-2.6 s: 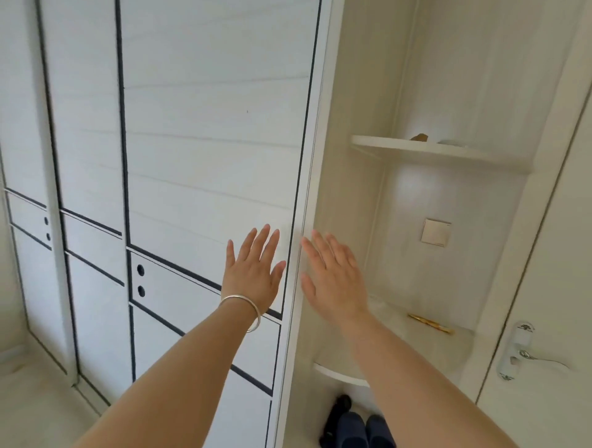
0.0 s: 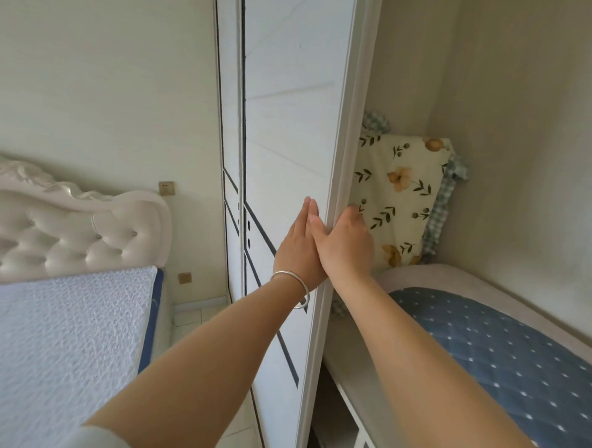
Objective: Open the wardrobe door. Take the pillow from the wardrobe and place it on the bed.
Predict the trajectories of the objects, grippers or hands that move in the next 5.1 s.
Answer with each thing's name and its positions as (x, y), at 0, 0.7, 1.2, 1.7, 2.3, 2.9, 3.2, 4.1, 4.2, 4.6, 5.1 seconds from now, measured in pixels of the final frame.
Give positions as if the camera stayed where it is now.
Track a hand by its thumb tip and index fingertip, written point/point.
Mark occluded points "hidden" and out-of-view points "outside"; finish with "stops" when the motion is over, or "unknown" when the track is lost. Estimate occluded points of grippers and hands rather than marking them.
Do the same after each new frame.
white sliding wardrobe door with black trim: (291, 185) (281, 179) (304, 353) stops
blue and pale pink quilted pillow: (500, 351) (500, 351) (500, 351) (500, 351) (539, 404) (523, 370) (511, 352) outside outside (247, 320) (58, 319)
right hand: (315, 210)/(340, 218) (300, 198)/(326, 208) (435, 307)/(431, 315) (570, 376)/(586, 365) (557, 337)/(590, 360) (587, 303)/outside outside outside outside (544, 359)/(498, 347) (198, 260)/(206, 282)

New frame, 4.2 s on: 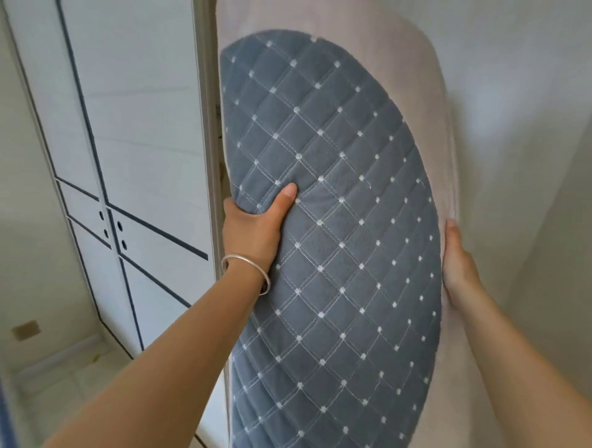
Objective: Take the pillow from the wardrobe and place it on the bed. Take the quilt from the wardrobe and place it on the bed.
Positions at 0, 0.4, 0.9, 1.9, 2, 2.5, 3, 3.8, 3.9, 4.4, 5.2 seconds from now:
blue and pale pink quilted pillow: (338, 240) (210, 221) outside outside outside outside outside outside outside outside outside
left hand: (294, 186)/(253, 183) (118, 186)/(72, 175) outside outside outside outside outside outside outside outside outside
right hand: (448, 218)/(431, 246) (340, 212)/(331, 226) (124, 236)/(128, 262) outside outside outside outside outside outside outside outside

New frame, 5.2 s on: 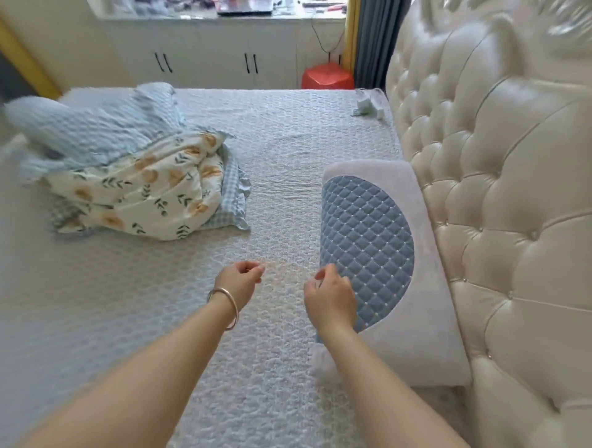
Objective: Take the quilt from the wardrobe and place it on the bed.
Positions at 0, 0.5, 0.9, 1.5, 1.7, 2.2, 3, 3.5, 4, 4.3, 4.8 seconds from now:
left hand: (263, 263)/(264, 268) outside unknown
right hand: (316, 276)/(319, 275) outside outside unknown

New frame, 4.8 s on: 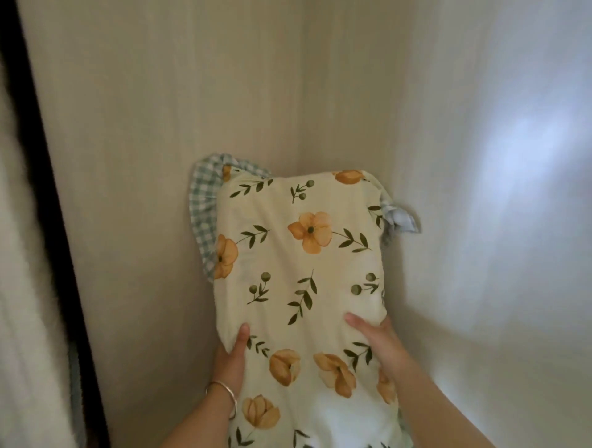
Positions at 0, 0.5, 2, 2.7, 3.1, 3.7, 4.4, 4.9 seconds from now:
folded floral quilt with gingham ruffle: (301, 309) (392, 397) hidden hidden hidden outside outside outside
left hand: (248, 318)/(238, 327) (311, 370)/(294, 346) unknown
right hand: (341, 317)/(359, 301) (545, 367)/(482, 370) unknown

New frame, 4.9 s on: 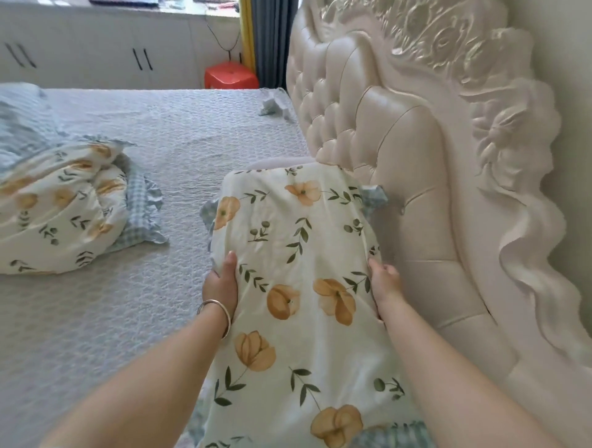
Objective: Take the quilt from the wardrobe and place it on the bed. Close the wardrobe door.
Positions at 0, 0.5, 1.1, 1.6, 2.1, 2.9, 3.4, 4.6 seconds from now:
folded floral quilt with gingham ruffle: (301, 291) (303, 238) (308, 241) (306, 245) (303, 245) (303, 245) hidden hidden
left hand: (229, 250)/(232, 266) (279, 219)/(257, 222) (287, 239)/(260, 238) (285, 255)/(260, 241) (262, 265)/(242, 236) outside unknown
right hand: (366, 258)/(367, 267) (344, 204)/(349, 210) (331, 223)/(347, 218) (346, 244)/(359, 240) (346, 266)/(345, 258) outside unknown

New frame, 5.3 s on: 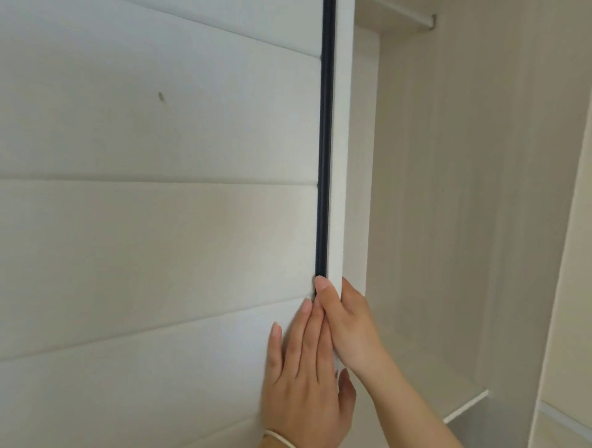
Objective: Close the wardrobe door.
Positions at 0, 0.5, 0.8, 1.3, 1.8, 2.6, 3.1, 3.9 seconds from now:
white sliding wardrobe door with black trim: (171, 231) (247, 224) (297, 231) (351, 247) (391, 265) (436, 251) (461, 247) (464, 250)
left hand: (340, 379)/(315, 309) (396, 362)/(375, 296) (425, 333)/(417, 279) (473, 312)/(463, 269) (495, 302)/(492, 263) (534, 287)/(524, 254) (553, 289)/(543, 254) (566, 285)/(551, 253)
right hand: (318, 275)/(318, 301) (383, 266)/(389, 294) (424, 257)/(430, 284) (467, 246)/(474, 268) (491, 242)/(499, 264) (533, 242)/(524, 250) (550, 241)/(566, 226) (553, 241)/(565, 233)

